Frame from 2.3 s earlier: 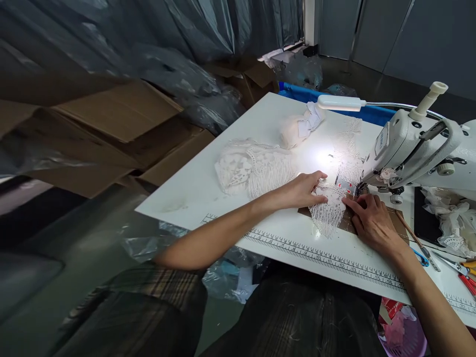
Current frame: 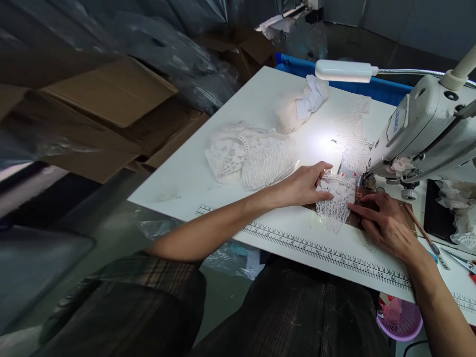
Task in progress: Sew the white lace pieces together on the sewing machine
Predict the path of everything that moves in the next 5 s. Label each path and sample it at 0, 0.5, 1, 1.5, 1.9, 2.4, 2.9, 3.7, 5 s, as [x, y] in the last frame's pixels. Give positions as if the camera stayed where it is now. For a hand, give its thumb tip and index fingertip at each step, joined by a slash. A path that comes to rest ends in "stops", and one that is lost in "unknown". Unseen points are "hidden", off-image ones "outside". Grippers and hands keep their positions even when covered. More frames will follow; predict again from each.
white lace piece: [335, 199] [335, 199] [336, 200] [337, 207] [343, 203] [344, 201] [347, 201] [350, 200] [350, 178]
left hand: [335, 197]/[330, 168] [335, 183]/[329, 165] [338, 183]/[340, 177] [347, 202]/[350, 195] [353, 197]/[358, 189] [353, 199]/[359, 188] [355, 200]/[356, 186] [352, 202]/[353, 192] [355, 161]/[360, 154]
right hand: [364, 214]/[347, 206] [363, 214]/[346, 205] [362, 214]/[346, 205] [362, 214]/[345, 204] [364, 210]/[351, 198] [365, 209]/[352, 199] [365, 206]/[353, 198] [366, 206]/[355, 195] [381, 200]/[370, 188]

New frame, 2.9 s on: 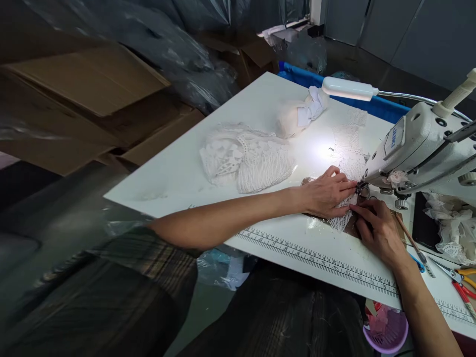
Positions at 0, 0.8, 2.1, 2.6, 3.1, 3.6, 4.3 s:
white lace piece: [343, 209] [345, 208] [346, 187] [352, 191] [351, 193] [352, 189] [352, 193]
left hand: [350, 208]/[352, 195] [348, 210]/[348, 201] [351, 171]/[356, 164] [350, 202]/[346, 204] [357, 196]/[354, 199] [351, 205]/[345, 208] [349, 206]/[341, 208]
right hand: [360, 215]/[349, 207] [360, 214]/[351, 203] [374, 210]/[365, 197] [356, 218]/[357, 203] [360, 212]/[350, 200] [359, 220]/[347, 212] [366, 212]/[354, 198]

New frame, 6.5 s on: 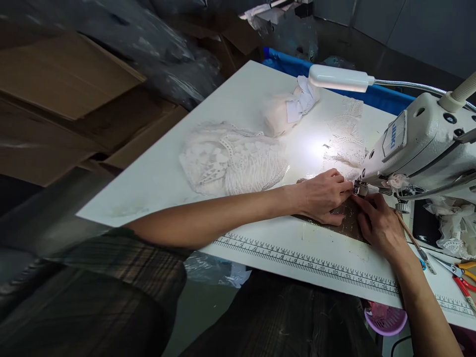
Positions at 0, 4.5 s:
white lace piece: [346, 173] [325, 195]
left hand: [344, 217]/[341, 200] [349, 187]/[348, 187]
right hand: [362, 210]/[351, 195] [394, 177]/[391, 182]

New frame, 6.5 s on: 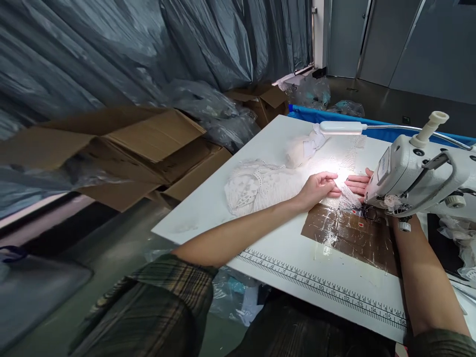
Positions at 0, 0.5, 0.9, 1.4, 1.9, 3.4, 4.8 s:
white lace piece: [342, 195] [347, 197] [349, 196] [351, 200] [352, 200] [350, 199] [342, 209]
blue-handled thread snips: [426, 289] [426, 289] [426, 289] [426, 289] [426, 289] [426, 289] [386, 237]
left hand: [336, 184]/[339, 177] [337, 186]/[339, 178] [341, 193]/[345, 172] [353, 215]/[357, 208] [353, 213]/[358, 209] [353, 215]/[356, 208] [357, 208]/[361, 193]

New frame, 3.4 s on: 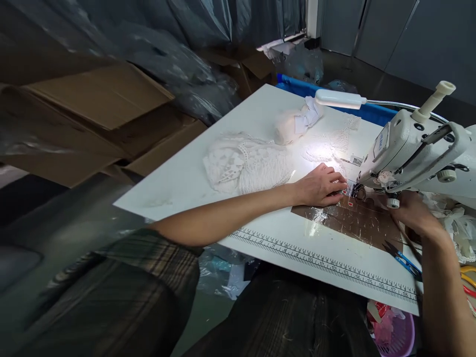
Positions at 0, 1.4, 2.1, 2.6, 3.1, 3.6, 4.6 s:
white lace piece: [340, 180] [332, 190] [333, 196] [332, 197] stops
blue-handled thread snips: [403, 261] [375, 215] [361, 194] [359, 191] [358, 190] [360, 194] [361, 195]
left hand: [342, 196]/[345, 190] [346, 189]/[351, 175] [349, 193]/[355, 178] [349, 193]/[356, 178] [348, 193]/[355, 178] [351, 197]/[355, 180] [346, 197]/[354, 182]
right hand: [375, 199]/[379, 202] [367, 211]/[361, 212] [358, 191]/[357, 208] [354, 190]/[353, 204] [353, 191]/[354, 203] [363, 187]/[357, 202] [358, 196]/[357, 211]

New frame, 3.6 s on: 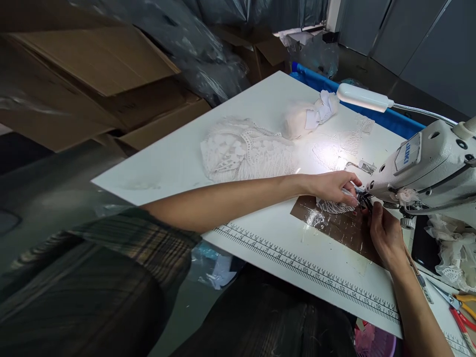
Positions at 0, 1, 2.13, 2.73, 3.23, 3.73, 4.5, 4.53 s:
white lace piece: hidden hidden hidden [253, 155] [355, 249] [329, 296] [343, 220] [342, 220]
blue-handled thread snips: [370, 206] [370, 207] [396, 252] [405, 257] [412, 262] stops
left hand: [358, 207]/[362, 188] [353, 206]/[362, 191] [298, 142]/[302, 135] [274, 169]/[263, 173] [348, 231]/[329, 237] [353, 273]/[359, 235] [346, 195]/[351, 192] [347, 191]/[353, 189]
right hand: [374, 198]/[362, 211] [366, 207]/[361, 221] [394, 254]/[394, 240] unknown

